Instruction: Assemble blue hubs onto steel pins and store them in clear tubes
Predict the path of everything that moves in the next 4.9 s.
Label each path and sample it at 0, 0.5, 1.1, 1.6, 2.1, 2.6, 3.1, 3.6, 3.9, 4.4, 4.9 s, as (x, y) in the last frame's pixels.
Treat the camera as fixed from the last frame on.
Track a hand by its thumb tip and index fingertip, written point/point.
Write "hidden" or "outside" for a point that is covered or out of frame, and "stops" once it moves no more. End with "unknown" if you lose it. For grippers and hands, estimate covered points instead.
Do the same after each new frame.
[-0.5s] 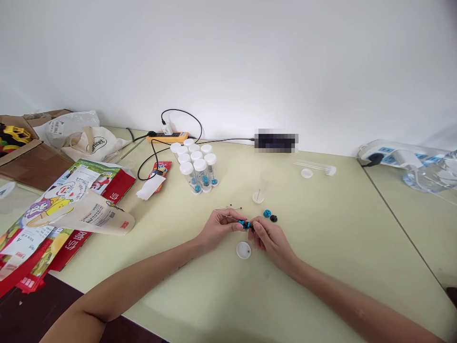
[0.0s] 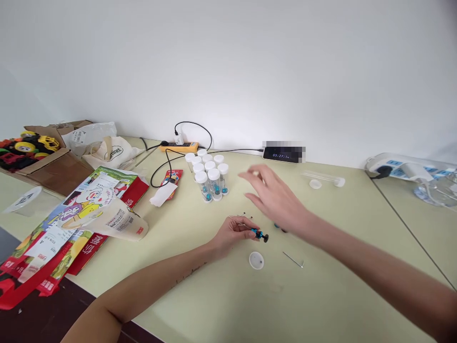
clear tube with white caps and blue hub: (215, 185) (215, 185) (215, 185) (215, 185) (215, 185) (215, 185) (215, 185) (214, 185) (216, 183) (221, 169) (216, 172)
clear tube with white caps and blue hub: (224, 179) (221, 178) (219, 166) (219, 164) (219, 164) hidden hidden hidden hidden hidden hidden
right hand: (252, 194)/(240, 179) (222, 178)/(209, 164) (220, 167)/(204, 150) (201, 146)/(191, 147) (214, 154)/(209, 150) (220, 163)/(212, 151) (217, 159)/(211, 150) (209, 171)/(209, 160) (213, 173)/(209, 163) (220, 155)/(214, 144) (216, 164)/(213, 156)

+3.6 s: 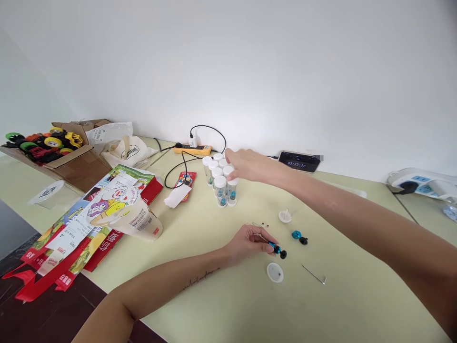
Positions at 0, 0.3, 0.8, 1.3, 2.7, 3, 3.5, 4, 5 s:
clear tube with white caps and blue hub: (232, 191) (235, 189) (242, 175) (235, 178) stops
right hand: (230, 177)/(231, 165) (235, 179)/(232, 169) (244, 161)/(238, 150) (237, 169)/(233, 161) (208, 165)/(203, 153) (217, 152)/(213, 152) (228, 165)/(218, 156) (224, 163)/(220, 156) (218, 173)/(210, 162)

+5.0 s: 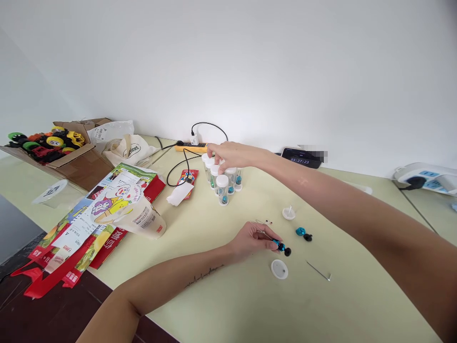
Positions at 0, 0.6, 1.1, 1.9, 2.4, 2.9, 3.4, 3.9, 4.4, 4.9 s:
blue and black hub assembly on steel pins: (281, 246) (282, 247) (280, 247) (277, 240) (276, 231) (285, 251) (286, 253) (286, 257) (287, 257) (289, 260)
left hand: (280, 248)/(281, 241) (281, 248)/(281, 242) (280, 249)/(281, 242) (277, 241)/(278, 235) (276, 235)/(274, 228) (285, 257)/(283, 247) (286, 260)/(284, 249) (288, 262)/(285, 252) (287, 263)/(285, 253) (288, 267)/(287, 256)
right hand: (221, 170)/(213, 159) (243, 163)/(238, 157) (231, 174)/(230, 163) (251, 170)/(250, 156) (301, 249)/(297, 235) (301, 259)/(297, 253) (300, 261)/(297, 255) (301, 262)/(296, 262) (299, 265)/(294, 259) (307, 268)/(300, 271)

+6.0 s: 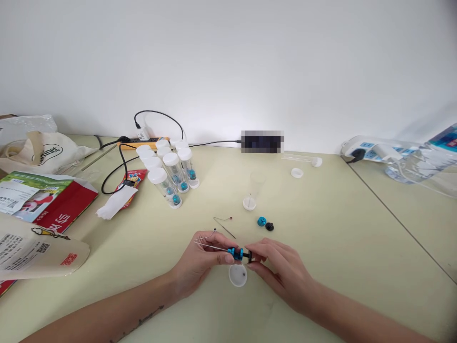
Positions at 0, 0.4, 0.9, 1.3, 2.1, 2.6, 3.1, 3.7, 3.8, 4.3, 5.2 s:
right hand: (252, 262)/(246, 253) (252, 262)/(249, 258) (254, 266)/(254, 268) (252, 265)/(249, 262) (257, 268)/(257, 273) (252, 260)/(251, 262) (253, 267)/(255, 268) (249, 263)/(248, 260) (248, 266)/(249, 262) (249, 262)/(250, 262) (254, 272)/(256, 271)

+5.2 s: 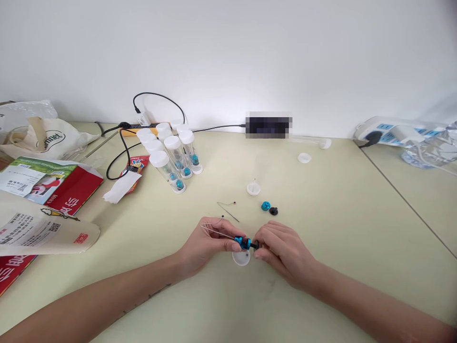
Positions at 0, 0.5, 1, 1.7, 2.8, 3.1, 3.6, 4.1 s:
right hand: (259, 252)/(260, 252) (258, 251)/(259, 252) (256, 249)/(257, 248) (254, 243)/(255, 243) (254, 248)/(254, 246) (253, 247)/(255, 246) (255, 246)/(256, 247) (254, 243)/(254, 245)

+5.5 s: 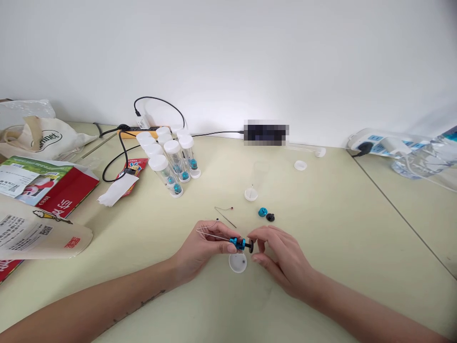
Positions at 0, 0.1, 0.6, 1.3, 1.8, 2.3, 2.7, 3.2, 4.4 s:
right hand: (255, 253)/(250, 244) (256, 253)/(250, 244) (255, 251)/(252, 253) (254, 252)/(255, 256) (248, 252)/(250, 248) (248, 251)/(249, 247) (252, 254)/(250, 250) (249, 252)/(249, 242) (254, 252)/(253, 255)

